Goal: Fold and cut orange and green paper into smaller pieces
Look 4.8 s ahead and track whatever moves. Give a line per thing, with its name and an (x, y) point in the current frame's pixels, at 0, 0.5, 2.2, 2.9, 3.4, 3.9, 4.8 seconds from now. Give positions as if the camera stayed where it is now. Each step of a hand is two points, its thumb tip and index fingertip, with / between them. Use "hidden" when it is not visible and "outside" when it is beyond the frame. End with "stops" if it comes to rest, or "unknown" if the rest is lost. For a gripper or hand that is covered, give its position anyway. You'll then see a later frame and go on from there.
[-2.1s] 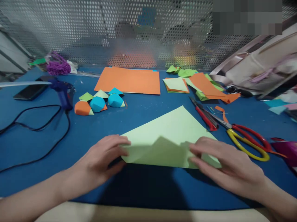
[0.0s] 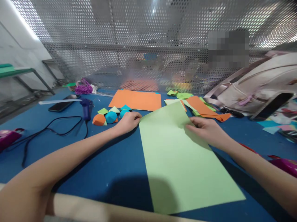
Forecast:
large light green paper sheet: (181, 154) (179, 155) (177, 150) (174, 155) (173, 157) (174, 156) (171, 147)
left hand: (137, 119)/(142, 121) (136, 119)/(141, 120) (134, 119)/(139, 120) (136, 120)/(139, 122) (137, 119)/(139, 123) (144, 129)/(144, 124) (148, 136)/(142, 127)
right hand: (186, 126)/(184, 128) (182, 128)/(182, 130) (182, 133)/(178, 135) (180, 148)/(166, 145) (179, 152)/(164, 151) (180, 152)/(164, 151) (176, 160)/(163, 157)

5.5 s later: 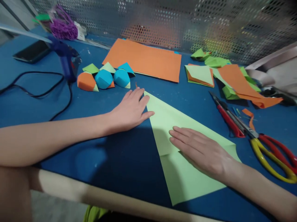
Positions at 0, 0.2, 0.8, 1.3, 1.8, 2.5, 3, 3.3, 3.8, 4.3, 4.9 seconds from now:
large light green paper sheet: (186, 151) (186, 151) (186, 151) (186, 151) (186, 151) (186, 150) (184, 146) (183, 146) (183, 145) (189, 152) (187, 153)
left hand: (152, 113)/(149, 99) (153, 113)/(148, 100) (152, 112)/(148, 99) (153, 112)/(148, 99) (153, 111)/(148, 99) (152, 114)/(145, 102) (157, 131)/(151, 111) (159, 128)/(152, 109) (158, 122)/(148, 104) (161, 130)/(149, 103) (162, 135)/(149, 103)
right hand: (183, 149)/(167, 140) (183, 146)/(168, 139) (183, 149)/(167, 143) (184, 148)/(169, 143) (183, 148)/(169, 143) (189, 147)/(167, 144) (189, 148)/(166, 144) (190, 148)/(164, 143) (188, 148)/(165, 144) (186, 149)/(167, 144) (183, 150)/(169, 145)

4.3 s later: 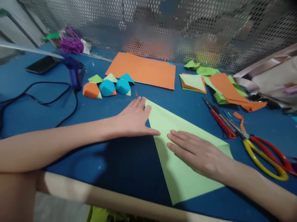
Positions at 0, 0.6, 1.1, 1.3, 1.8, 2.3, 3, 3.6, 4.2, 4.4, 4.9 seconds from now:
left hand: (160, 133)/(148, 108) (161, 138)/(148, 108) (160, 138)/(148, 109) (160, 139)/(147, 108) (160, 144)/(148, 107) (160, 143)/(148, 108) (159, 143)/(147, 108) (160, 142)/(148, 108) (159, 142)/(148, 108) (160, 142)/(148, 107) (157, 141)/(148, 107)
right hand: (183, 151)/(166, 146) (181, 151)/(167, 147) (182, 158)/(168, 152) (182, 159)/(168, 154) (179, 161)/(168, 155) (149, 108)/(147, 112) (180, 118)/(171, 113) (170, 135)/(177, 115) (187, 158)/(193, 125) (158, 164)/(157, 128) (160, 162)/(157, 126)

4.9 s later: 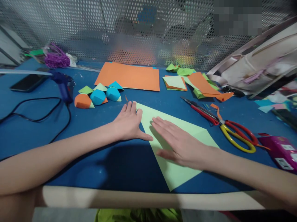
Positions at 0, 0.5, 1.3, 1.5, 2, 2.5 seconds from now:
left hand: (151, 139)/(139, 111) (152, 140)/(138, 111) (153, 130)/(139, 110) (169, 147)/(161, 120) (150, 118)/(145, 102) (152, 139)/(151, 122)
right hand: (154, 156)/(149, 126) (161, 134)/(164, 115) (155, 150)/(151, 125) (155, 147)/(150, 125) (155, 148)/(151, 125) (154, 144)/(151, 123)

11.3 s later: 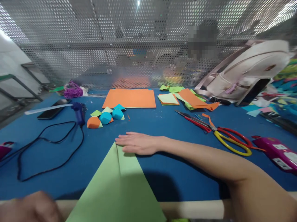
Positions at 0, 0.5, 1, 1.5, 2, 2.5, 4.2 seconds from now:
large light green paper sheet: (118, 194) (140, 181) (159, 168) (164, 169) stops
red utility knife: (195, 122) (195, 122) (195, 122) (192, 118) (202, 114) (214, 111) (211, 111)
right hand: (124, 148)/(118, 140) (143, 122)/(121, 144) (181, 159)/(173, 152) (196, 123)/(193, 117) (204, 119)/(200, 117) (216, 112)/(211, 111) (214, 114)/(208, 111)

